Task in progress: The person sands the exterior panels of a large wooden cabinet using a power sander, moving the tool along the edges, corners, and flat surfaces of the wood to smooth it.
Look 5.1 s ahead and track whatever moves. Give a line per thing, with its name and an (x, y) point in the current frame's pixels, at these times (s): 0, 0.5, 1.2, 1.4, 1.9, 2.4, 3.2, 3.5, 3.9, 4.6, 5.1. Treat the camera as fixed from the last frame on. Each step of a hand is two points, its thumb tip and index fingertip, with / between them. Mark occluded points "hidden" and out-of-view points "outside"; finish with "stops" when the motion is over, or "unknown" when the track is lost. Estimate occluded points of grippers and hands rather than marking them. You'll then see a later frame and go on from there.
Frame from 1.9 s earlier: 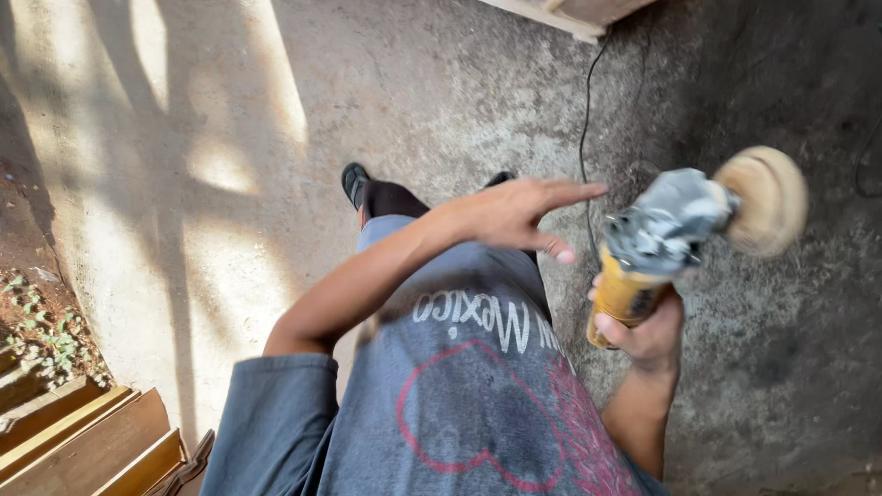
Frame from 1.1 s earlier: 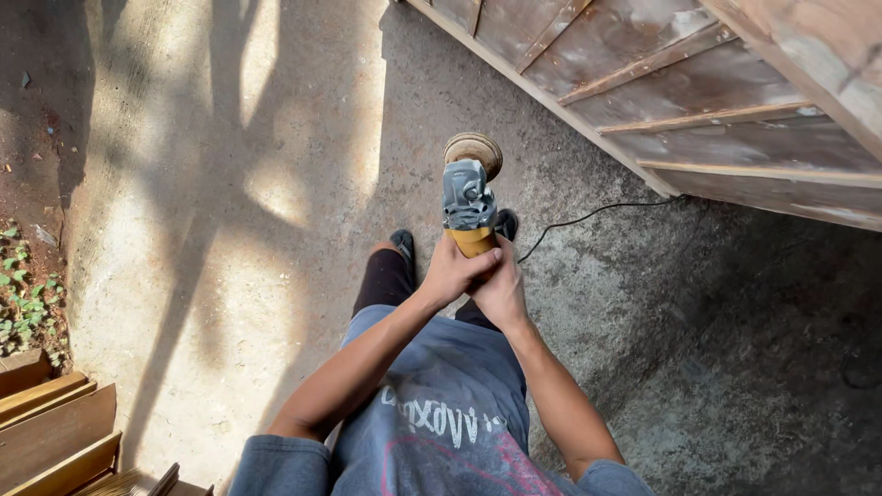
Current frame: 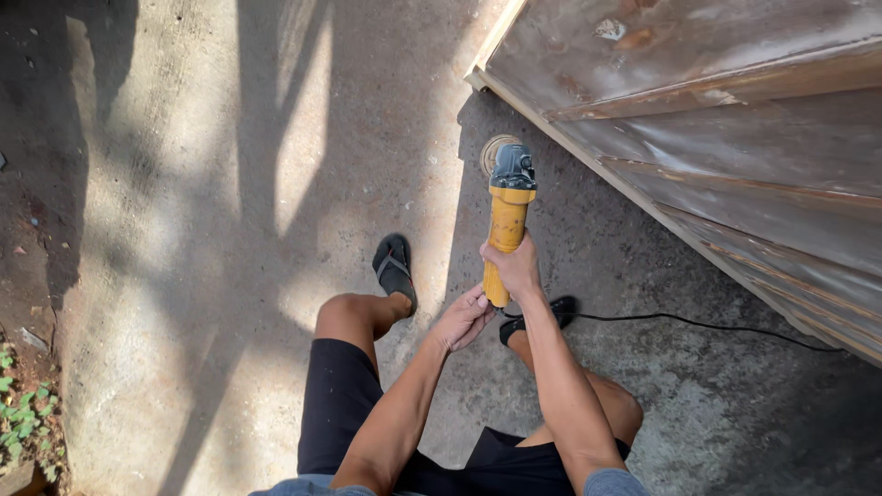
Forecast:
yellow power sander: (507, 216) (466, 191) (442, 201) (442, 200) (443, 201) (465, 211) (474, 216) (476, 214) (475, 212) (496, 230) (510, 241)
left hand: (484, 292)/(499, 273) (468, 265)/(476, 253) (444, 221)/(443, 198) (443, 219)/(442, 197) (443, 220)/(442, 198) (465, 231)/(465, 206) (478, 246)/(477, 212) (481, 241)/(477, 206) (481, 238)/(479, 207) (496, 259)/(494, 223) (512, 267)/(506, 231)
right hand: (483, 244)/(496, 227) (450, 219)/(469, 205) (431, 230)/(453, 215) (431, 230)/(452, 217) (434, 230)/(453, 215) (453, 242)/(473, 227) (458, 247)/(479, 231) (459, 241)/(482, 226) (463, 242)/(483, 226) (474, 257)/(498, 245) (494, 271)/(513, 256)

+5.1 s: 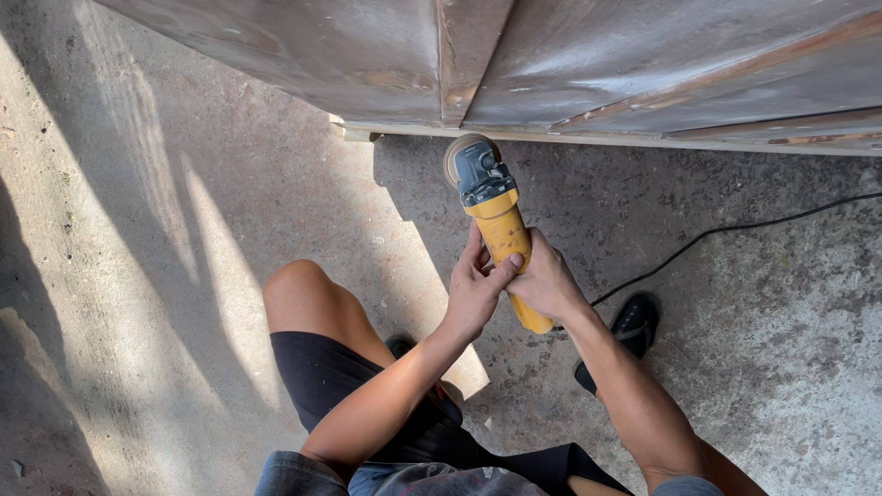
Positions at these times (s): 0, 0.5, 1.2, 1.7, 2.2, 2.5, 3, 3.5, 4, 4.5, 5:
yellow power sander: (496, 225) (499, 223) (502, 229) (492, 231) (531, 229) (501, 225) (621, 248) (614, 222) (621, 206) (613, 197) (610, 195)
left hand: (516, 259)/(484, 215) (520, 249)/(485, 213) (519, 255)/(483, 220) (509, 252)/(483, 220) (548, 254)/(511, 221) (522, 249)/(487, 211) (639, 273)/(606, 231) (636, 247)/(587, 211) (643, 232)/(590, 201) (631, 222)/(582, 194) (630, 217)/(585, 187)
right hand: (496, 276)/(511, 243) (501, 271)/(513, 237) (503, 275)/(512, 242) (496, 277)/(506, 248) (530, 271)/(536, 241) (504, 270)/(515, 239) (616, 286)/(612, 256) (612, 268)/(604, 230) (623, 255)/(612, 225) (615, 242)/(608, 217) (611, 241)/(601, 209)

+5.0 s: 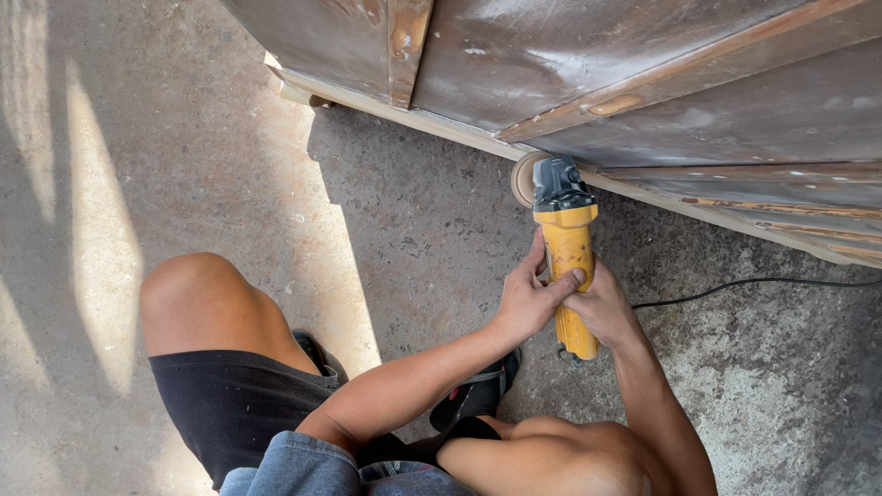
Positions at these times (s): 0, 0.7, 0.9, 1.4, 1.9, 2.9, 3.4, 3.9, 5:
yellow power sander: (566, 244) (566, 238) (588, 242) (591, 253) (551, 234) (667, 285) (655, 280) (732, 321) (733, 324)
left hand: (581, 274)/(545, 227) (579, 271)/(547, 227) (600, 273)/(567, 226) (601, 284)/(564, 237) (568, 263)/(540, 217) (679, 320)/(640, 262) (668, 314)/(633, 260) (744, 361)/(709, 293) (748, 364)/(709, 297)
right hand: (552, 289)/(552, 254) (555, 283)/(557, 247) (572, 287)/(575, 250) (573, 296)/(579, 261) (543, 281)/(548, 247) (639, 322)/(650, 284) (630, 318)/(640, 286) (692, 354)/(707, 322) (695, 361)/(710, 326)

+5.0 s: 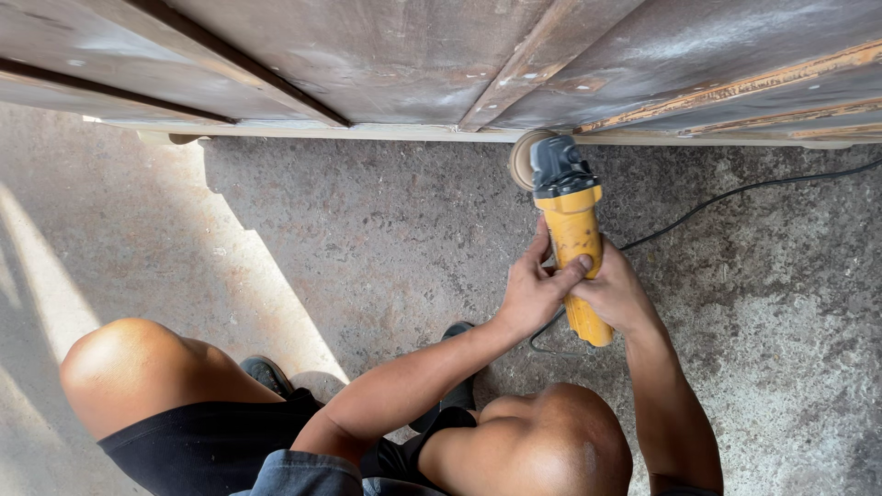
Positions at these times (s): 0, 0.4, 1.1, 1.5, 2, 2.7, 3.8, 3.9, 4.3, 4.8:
yellow power sander: (571, 229) (507, 225) (535, 241) (559, 233) (562, 228) (549, 228) (593, 224) (601, 224) (595, 225) (564, 235)
left hand: (587, 261)/(544, 215) (525, 256)/(491, 215) (555, 265)/(513, 225) (575, 267)/(532, 223) (580, 263)/(535, 218) (568, 260)/(522, 218) (617, 255)/(566, 206) (622, 257)/(568, 210) (616, 257)/(565, 209) (585, 261)/(543, 220)
right hand: (561, 278)/(561, 239) (506, 279)/(510, 240) (537, 286)/(530, 249) (549, 284)/(549, 244) (556, 280)/(552, 239) (543, 279)/(539, 235) (583, 276)/(582, 233) (589, 276)/(586, 234) (583, 274)/(582, 235) (565, 279)/(560, 241)

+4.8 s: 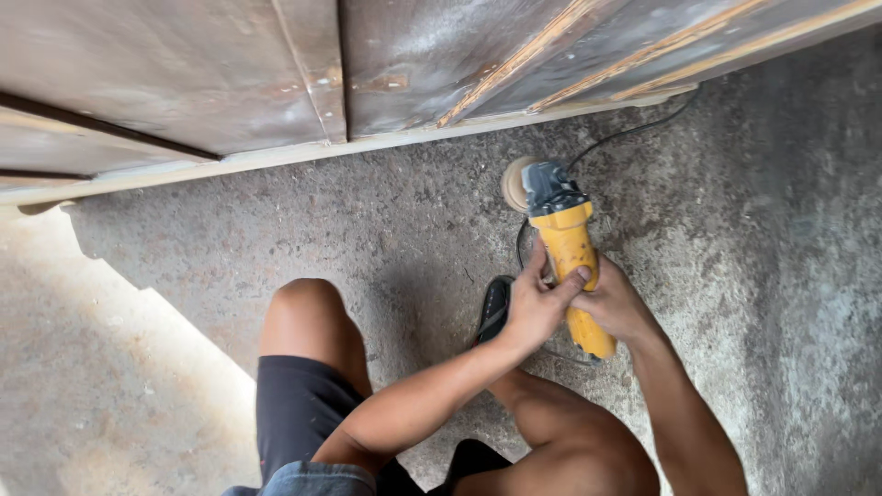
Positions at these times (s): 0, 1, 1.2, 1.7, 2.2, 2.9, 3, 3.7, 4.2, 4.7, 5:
yellow power sander: (565, 245) (662, 214) (677, 212) (668, 215) (663, 216) (700, 218) (686, 213) (693, 202) (685, 202) outside outside
black power cord: (613, 135) (613, 135) (613, 135) (613, 135) (613, 135) (613, 135) (613, 135) (613, 135) (613, 135) (655, 142) (807, 138)
left hand: (584, 270)/(545, 229) (698, 229)/(662, 196) (708, 233)/(650, 196) (698, 237)/(638, 200) (692, 240)/(631, 212) (727, 243)/(672, 204) (717, 234)/(655, 200) (723, 222)/(665, 191) (716, 222)/(658, 187) (706, 141)/(696, 115) (827, 140)/(854, 106)
right hand: (561, 287)/(559, 251) (657, 262)/(649, 231) (668, 261)/(661, 229) (658, 258)/(652, 227) (658, 261)/(649, 230) (686, 260)/(682, 231) (679, 258)/(673, 223) (681, 244)/(676, 215) (678, 244)/(672, 207) outside outside

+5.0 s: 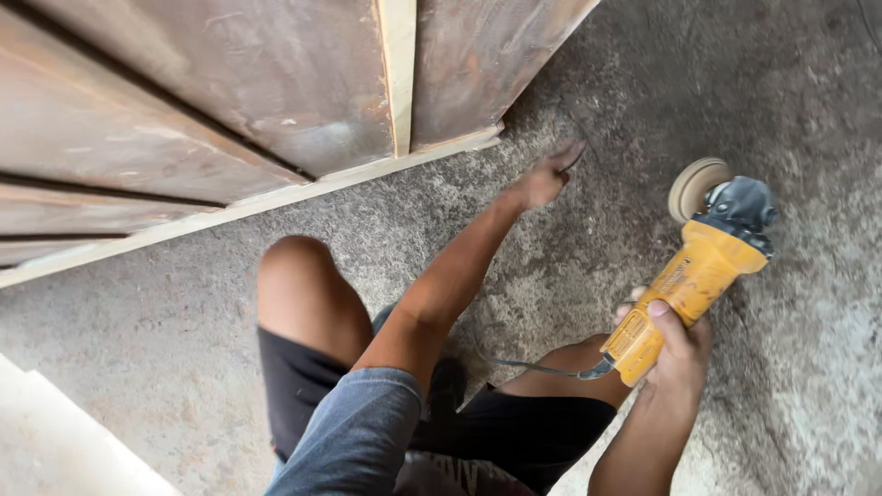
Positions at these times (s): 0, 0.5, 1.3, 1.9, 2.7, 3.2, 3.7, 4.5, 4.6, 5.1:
yellow power sander: (699, 271) (670, 270) (517, 261) (512, 261) (494, 300) (471, 317) (462, 317) (526, 285) (520, 285) (451, 313)
black power cord: (551, 172) (578, 225) stops
left hand: (556, 175)/(566, 140) (628, 286)/(633, 261) (515, 284)/(498, 246) (508, 284)/(493, 247) (507, 329)/(488, 286) (490, 344)/(462, 304) (482, 348)/(459, 305) (546, 312)/(515, 276) (542, 314)/(512, 278) (472, 341)/(447, 302)
right hand: (658, 304)/(657, 284) (632, 300)/(637, 279) (499, 295)/(506, 272) (492, 294)/(501, 273) (489, 338)/(485, 306) (473, 359)/(466, 318) (473, 360)/(461, 320) (524, 322)/(518, 294) (521, 326)/(517, 297) (461, 354)/(450, 316)

